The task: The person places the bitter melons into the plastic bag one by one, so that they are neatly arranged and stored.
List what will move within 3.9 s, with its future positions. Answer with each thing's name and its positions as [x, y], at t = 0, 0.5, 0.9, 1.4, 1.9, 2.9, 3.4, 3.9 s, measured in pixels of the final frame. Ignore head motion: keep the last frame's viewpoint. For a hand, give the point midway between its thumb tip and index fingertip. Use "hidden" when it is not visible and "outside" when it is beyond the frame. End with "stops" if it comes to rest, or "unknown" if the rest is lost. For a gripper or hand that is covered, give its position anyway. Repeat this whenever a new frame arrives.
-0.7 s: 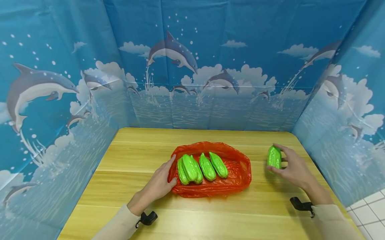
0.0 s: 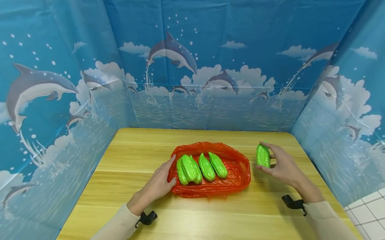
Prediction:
green bitter melon: [263, 157] [257, 155] [252, 153] [244, 152] [229, 152] [202, 164] stops
right hand: [264, 155] [258, 154] [253, 152] [244, 152] [229, 152] [204, 161] [203, 163] [206, 162]

